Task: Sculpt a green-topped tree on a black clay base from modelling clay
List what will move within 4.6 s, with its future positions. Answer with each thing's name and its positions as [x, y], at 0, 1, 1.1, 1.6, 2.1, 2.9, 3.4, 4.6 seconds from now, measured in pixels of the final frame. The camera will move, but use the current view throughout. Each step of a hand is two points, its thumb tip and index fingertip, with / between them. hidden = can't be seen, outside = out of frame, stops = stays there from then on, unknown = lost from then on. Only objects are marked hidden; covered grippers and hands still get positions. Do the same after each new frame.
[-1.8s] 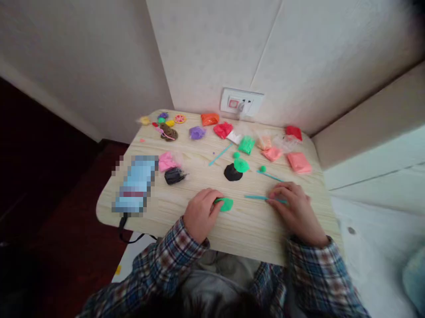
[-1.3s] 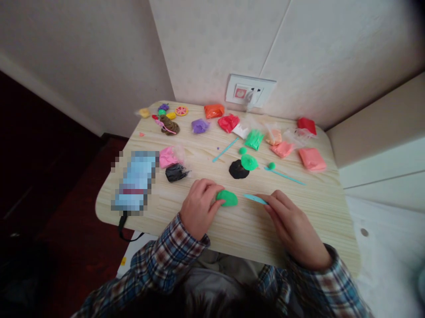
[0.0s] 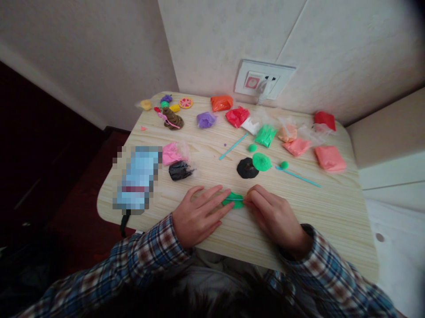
light blue plastic clay knife: [242, 200] [265, 202] [275, 201] [278, 195] [282, 196] [282, 196] [282, 196] [280, 203]
flat green clay piece: [234, 201] [234, 201] [234, 201] [236, 204] [245, 217] [225, 204] [212, 198] [213, 196]
left hand: [220, 217]/[234, 206] [219, 219]/[234, 208] [220, 220]/[234, 207] [236, 200]/[238, 198] [247, 214]/[249, 209] [225, 202]/[222, 197] [211, 190]/[217, 184] [249, 249]/[258, 225]
right hand: [248, 201]/[247, 211] [277, 206]/[275, 213] [284, 205]/[284, 211] [287, 205]/[282, 194] [248, 213]/[245, 221] [262, 215]/[261, 218] [262, 210]/[263, 212] [283, 202]/[283, 206]

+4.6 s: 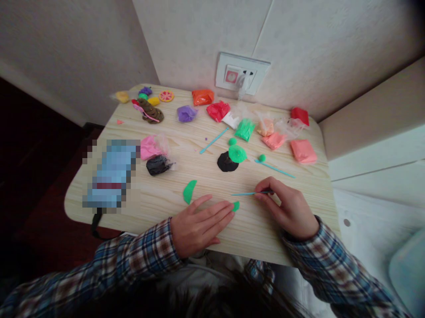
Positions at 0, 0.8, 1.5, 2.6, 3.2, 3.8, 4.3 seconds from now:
light blue plastic clay knife: [253, 193] [236, 208] [236, 207] [245, 206] [256, 202] [259, 203] [217, 215]
flat green clay piece: [189, 191] [189, 191] [189, 191] [189, 191] [189, 191] [190, 192] [192, 219]
left hand: [225, 241]/[234, 217] [210, 227]/[221, 220] [212, 223]/[228, 215] [223, 224]/[234, 216] [222, 223]/[225, 211] [188, 198]/[190, 195] [183, 224]/[194, 220]
right hand: [257, 193]/[257, 196] [243, 208]/[242, 216] [251, 208]/[245, 217] [254, 204]/[253, 213] [261, 203]/[263, 211] [262, 207]/[262, 208] [226, 220]/[227, 220]

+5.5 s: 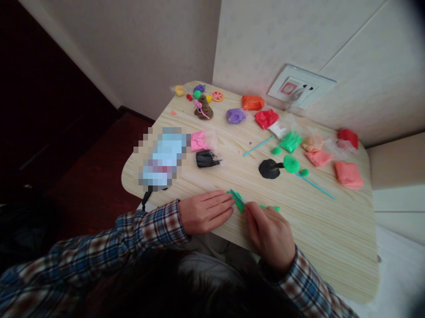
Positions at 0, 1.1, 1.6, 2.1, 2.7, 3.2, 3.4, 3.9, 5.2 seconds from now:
light blue plastic clay knife: [242, 202] [240, 200] [258, 202] [248, 208] [259, 211] [249, 215] [256, 216] [317, 219] [324, 220]
flat green clay piece: [238, 201] [238, 201] [238, 201] [238, 201] [243, 206] [244, 210] [244, 209] hidden [274, 232]
small green clay sliver: hidden hidden hidden hidden [248, 195] [249, 197] [250, 196] [261, 194] [261, 194]
left hand: [226, 218]/[235, 211] [229, 216]/[237, 209] [229, 215]/[240, 208] [230, 215]/[240, 208] [230, 216]/[240, 209] [233, 216]/[242, 209] [230, 216]/[242, 209] [239, 227]/[246, 208] [276, 255]/[264, 225]
right hand: [247, 209]/[246, 221] [249, 208]/[243, 217] [258, 207]/[256, 213] [255, 215]/[254, 224] [261, 217]/[260, 224] [258, 223]/[254, 231] [262, 221]/[259, 228] [313, 222]/[314, 226] [272, 223]/[275, 247]

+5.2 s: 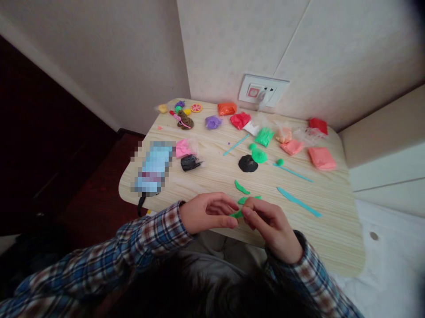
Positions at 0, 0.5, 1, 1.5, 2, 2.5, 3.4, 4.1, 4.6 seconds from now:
flat green clay piece: [239, 213] [246, 210] [250, 211] [251, 207] [264, 174] [262, 164] [261, 170] [263, 174] [262, 174]
left hand: [243, 232]/[239, 212] [252, 226]/[236, 220] [248, 216]/[235, 217] [246, 210]/[237, 209] [260, 179]/[253, 173] [257, 164]/[249, 162] [263, 166]/[256, 163] [271, 166]/[265, 173] [261, 166]/[261, 171]
right hand: [241, 208]/[248, 229] [246, 212]/[251, 228] [252, 210]/[257, 229] [253, 209]/[252, 224] [270, 177]/[264, 191] [266, 165]/[259, 178] [269, 171]/[261, 185] [273, 173]/[265, 191] [274, 173]/[264, 189]

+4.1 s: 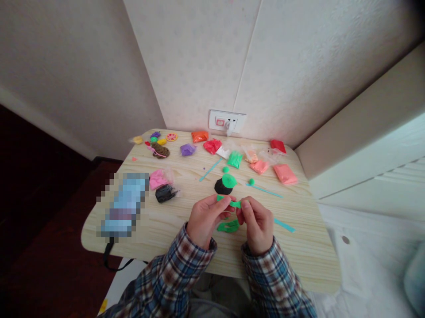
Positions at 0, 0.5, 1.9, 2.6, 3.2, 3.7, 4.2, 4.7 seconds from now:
flat green clay piece: [232, 203] [232, 202] [233, 201] [234, 198] [236, 195] stops
left hand: [236, 197]/[235, 201] [230, 195]/[233, 197] [228, 195]/[231, 199] [228, 194]/[221, 196] [227, 191]/[223, 192] [227, 190]/[224, 189] [229, 193]/[223, 187] [226, 192]/[224, 191]
right hand: [242, 200]/[238, 219] [242, 200]/[238, 216] [243, 198]/[239, 216] [243, 197]/[244, 197] [247, 196]/[247, 197] [250, 193]/[249, 196] [254, 191]/[250, 196] [250, 195]/[248, 197]

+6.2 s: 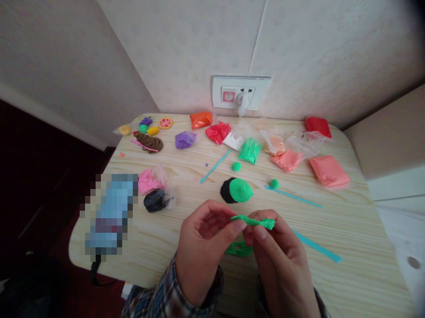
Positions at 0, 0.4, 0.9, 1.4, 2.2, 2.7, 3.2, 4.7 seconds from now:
flat green clay piece: [254, 222] [255, 215] [254, 212] [256, 216] [251, 211] [252, 212] [253, 208] [252, 199]
left hand: [247, 224]/[237, 222] [244, 216]/[236, 217] [239, 208]/[233, 210] [239, 210]/[234, 212] [239, 204]/[231, 206] [240, 201]/[232, 205] [241, 201]/[231, 207] [238, 204]/[232, 207]
right hand: [253, 227]/[253, 228] [254, 220]/[256, 220] [252, 215]/[255, 216] [253, 219]/[253, 219] [250, 216]/[250, 215] [250, 217]/[251, 216] [253, 212]/[252, 213] [256, 196]/[255, 202]

